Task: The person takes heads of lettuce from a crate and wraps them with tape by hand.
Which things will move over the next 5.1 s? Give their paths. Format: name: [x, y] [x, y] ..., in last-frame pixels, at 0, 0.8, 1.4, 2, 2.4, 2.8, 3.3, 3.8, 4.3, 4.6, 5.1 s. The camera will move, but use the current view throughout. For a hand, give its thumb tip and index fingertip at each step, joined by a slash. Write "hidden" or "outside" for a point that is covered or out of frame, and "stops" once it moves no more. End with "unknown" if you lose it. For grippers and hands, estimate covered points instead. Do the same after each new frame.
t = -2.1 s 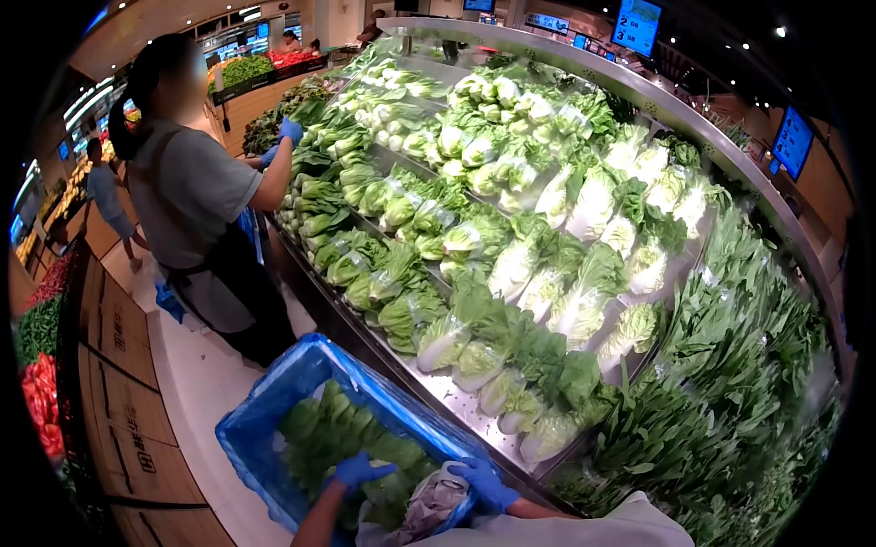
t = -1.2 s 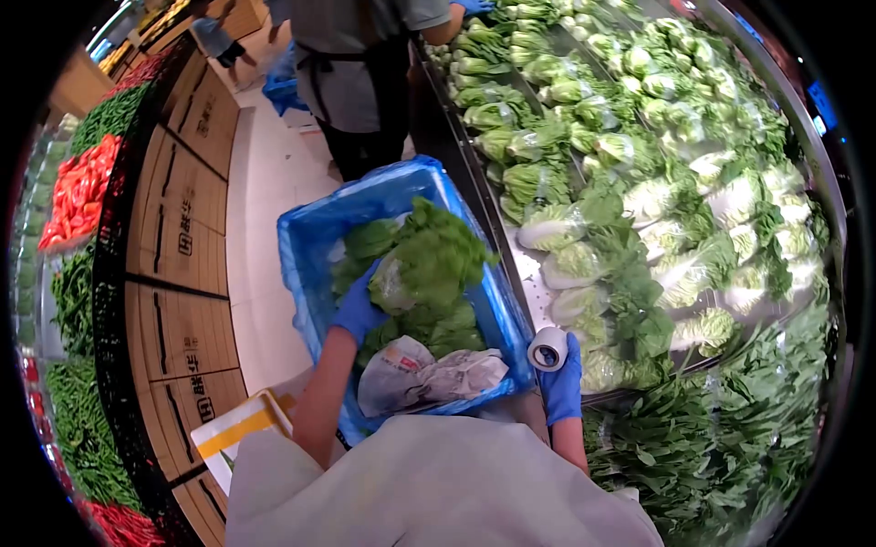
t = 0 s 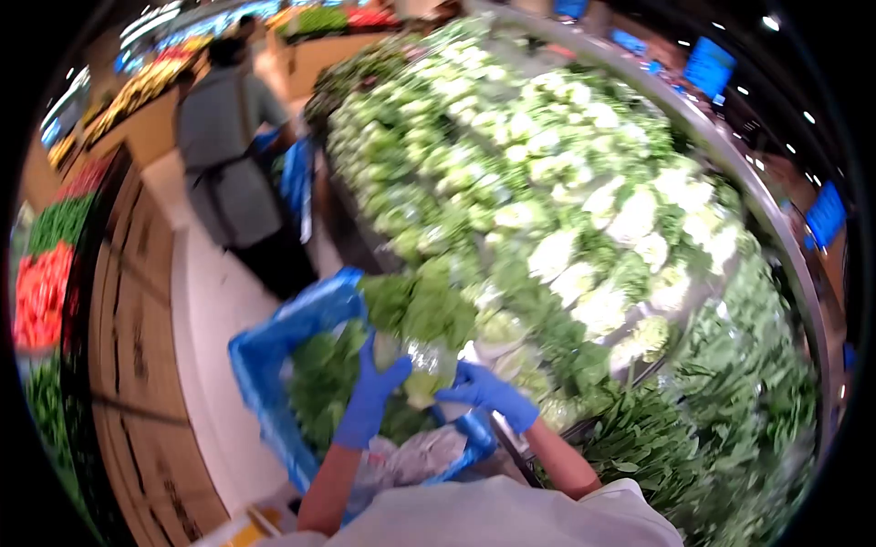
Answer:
taped lettuce bundle: [418, 325] [576, 109] [568, 128] hidden hidden hidden hidden hidden hidden hidden hidden
roll of clear tape: [453, 405] [569, 330] [571, 325] [504, 388] [446, 425] [448, 432] [438, 420] [420, 416] [428, 406] [394, 391] [415, 423]
round lettuce head: hidden hidden hidden [313, 353] [313, 353] [313, 353] [313, 353] [309, 354] [306, 363] [312, 400] [302, 399]
small lettuce head: hidden hidden hidden [346, 411] [329, 423] [330, 423] [320, 435] [330, 434] stops
left hand: [401, 358]/[380, 334] [568, 115]/[556, 101] [567, 131]/[549, 112] [309, 406]/[308, 404] [337, 421]/[326, 423] [349, 420]/[321, 409] [342, 432]/[316, 417] [332, 344]/[324, 325] [318, 367]/[290, 349] [318, 406]/[278, 371] [324, 390]/[304, 370]
right hand: [441, 392]/[438, 366] [573, 315]/[557, 308] [573, 309]/[558, 306] [511, 363]/[497, 366] [449, 399]/[441, 406] [452, 408]/[444, 414] [441, 397]/[433, 406] [424, 396]/[416, 402] [433, 388]/[425, 392] [389, 385]/[382, 368] [402, 418]/[397, 408]

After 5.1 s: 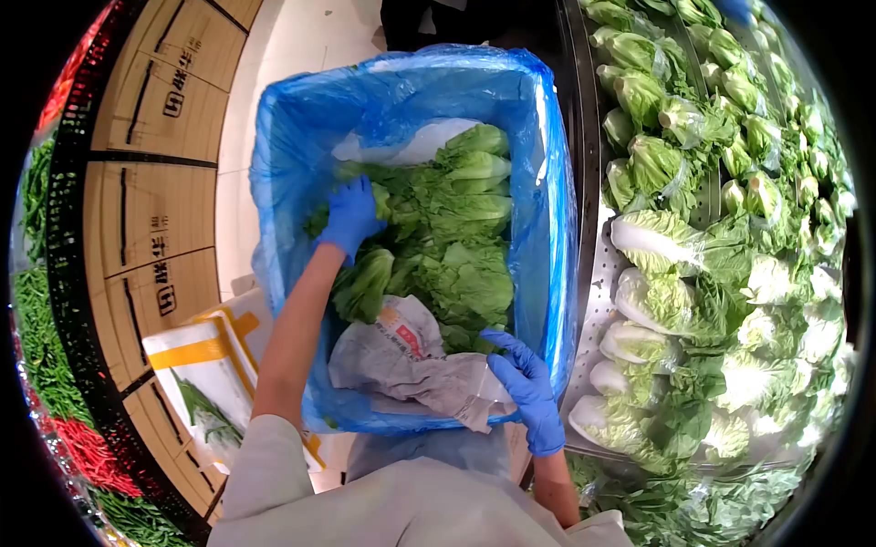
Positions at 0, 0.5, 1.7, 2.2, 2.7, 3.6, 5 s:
roll of clear tape: [501, 382] [497, 360] hidden hidden hidden hidden hidden
small lettuce head: [364, 283] [364, 283] hidden hidden hidden [363, 271] [393, 387]
bunch of green lettuce: [475, 142] [471, 147] [466, 209] [467, 340] [414, 381] [451, 323] [412, 364]
left hand: [389, 209]/[375, 167] [504, 185]/[498, 157] [467, 222]/[449, 186] [493, 388]/[512, 284] [397, 368]/[392, 292] [368, 290]/[363, 252] [391, 416]/[376, 318]
right hand: [488, 361]/[489, 334] [509, 339]/[502, 321] [557, 376]/[542, 353] [493, 413]/[532, 307] [432, 419]/[441, 387] [442, 353]/[474, 313] [442, 395]/[435, 331]

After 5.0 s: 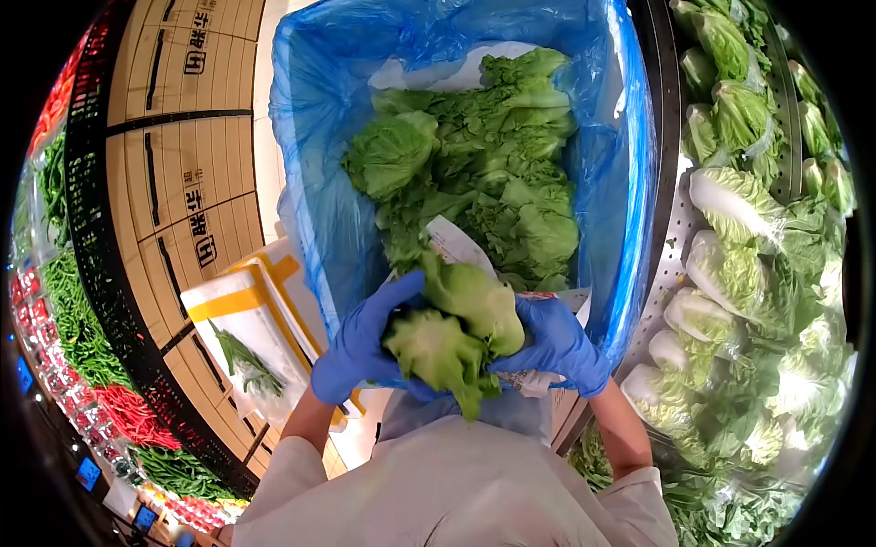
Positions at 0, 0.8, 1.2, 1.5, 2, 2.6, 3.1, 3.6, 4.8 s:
roll of clear tape: hidden hidden hidden hidden [671, 463] [742, 541] outside hidden outside
bunch of green lettuce: [460, 325] [482, 381] [478, 396] [465, 421] [552, 390] [437, 505] outside hidden hidden
left hand: [431, 389]/[418, 271] [474, 428]/[463, 285] [433, 431]/[434, 322] [430, 453]/[447, 374] [473, 398]/[525, 323] [378, 525]/[431, 378] outside unknown
right hand: [492, 363]/[490, 286] [517, 439]/[511, 351] [534, 412]/[512, 354] [519, 433]/[503, 361] [766, 424]/[700, 351] unknown

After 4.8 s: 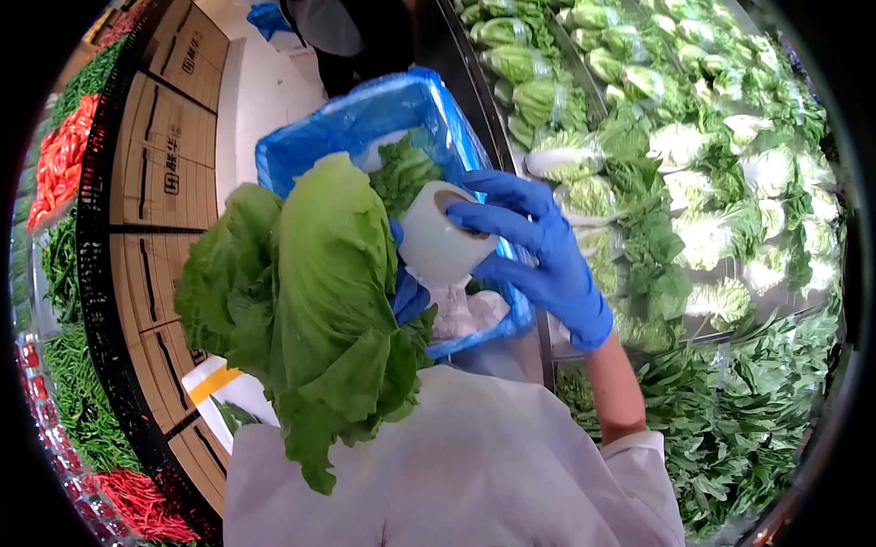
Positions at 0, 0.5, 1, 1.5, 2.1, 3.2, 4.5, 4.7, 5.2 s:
roll of clear tape: [443, 235] [463, 220] [456, 220] [440, 209] [435, 208] [440, 219] [498, 224] [505, 220] [456, 280]
bunch of green lettuce: hidden hidden [451, 339] [457, 304] [458, 297] [462, 300] [452, 318] [455, 331] [449, 222]
right hand: [480, 266]/[474, 202] [481, 250]/[481, 234] [472, 228]/[466, 198] [454, 203]/[455, 191] [455, 205]/[455, 194] [469, 210]/[466, 201] [521, 258]/[508, 226] [525, 258]/[518, 219] [458, 305]/[468, 263]

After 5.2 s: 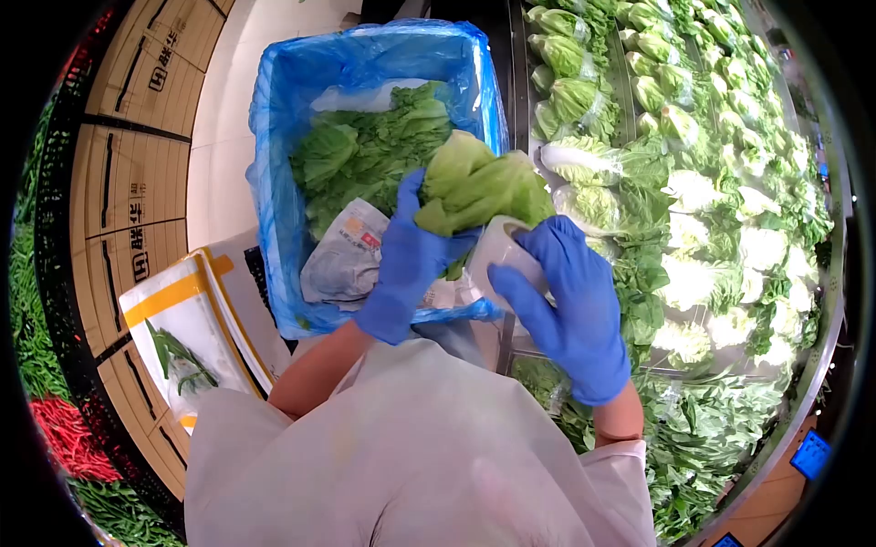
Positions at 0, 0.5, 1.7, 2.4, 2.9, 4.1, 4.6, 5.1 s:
roll of clear tape: [504, 260] [513, 247] [519, 243] [591, 254] [572, 210] [580, 212] [561, 232] [567, 229]
bunch of green lettuce: [479, 189] [452, 180] [469, 167] [444, 167] [481, 317] [494, 308] [510, 168] [508, 159]
left hand: [482, 233]/[427, 174] [472, 228]/[391, 160] [491, 236]/[399, 154] [399, 178]/[385, 142] [433, 336]/[512, 217] [458, 327]/[512, 218] [509, 216]/[444, 139] [518, 237]/[438, 133]
right hand: [500, 288]/[524, 244] [496, 259]/[527, 229] [480, 263]/[513, 213] [607, 283]/[644, 229] [576, 251]/[608, 195] [594, 215]/[586, 199] [524, 237]/[535, 217] [526, 223]/[541, 212]

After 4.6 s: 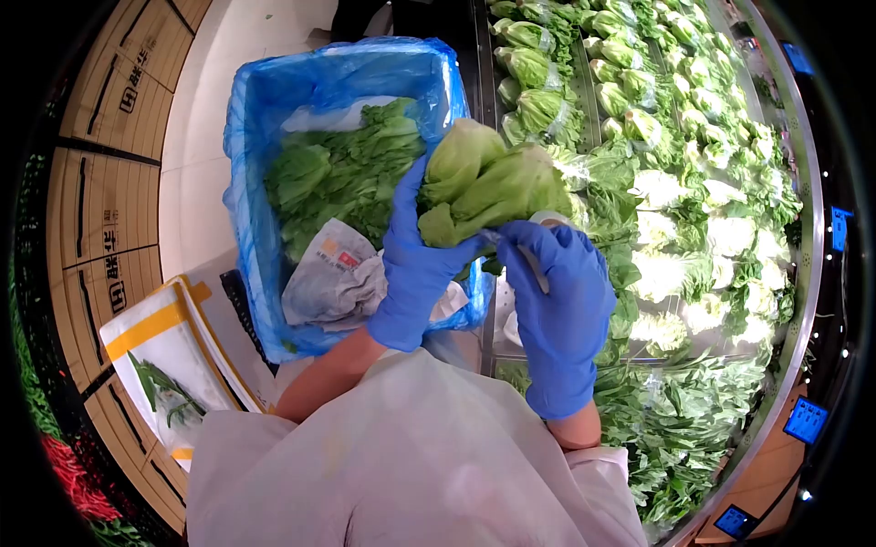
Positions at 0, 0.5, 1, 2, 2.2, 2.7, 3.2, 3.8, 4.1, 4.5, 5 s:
roll of clear tape: [543, 246] [550, 245] [548, 240] [542, 240] [530, 260] [527, 315] [551, 322] [511, 274] [505, 256] [498, 250] [485, 250]
bunch of green lettuce: [490, 187] [491, 182] [492, 175] [499, 175] [479, 194] [465, 240] [474, 279] [489, 337] [479, 328] [470, 324] [436, 298]
left hand: [491, 232]/[427, 162] [503, 253]/[425, 159] [497, 218]/[431, 153] [501, 215]/[438, 150] [474, 204]/[437, 154] [435, 216]/[441, 195] [444, 240]/[464, 232] [486, 317]/[503, 288] [490, 313]/[498, 287] [488, 295]/[491, 276] [439, 242]/[447, 236]
right hand: [510, 253]/[519, 234] [513, 241]/[527, 231] [513, 236]/[525, 219] [514, 243]/[532, 211] [503, 272]/[543, 221] [532, 328]/[536, 297] [549, 344]/[546, 317] [532, 296]/[509, 280] [525, 249]/[493, 250] [516, 239]/[492, 242] [496, 266]/[469, 250]

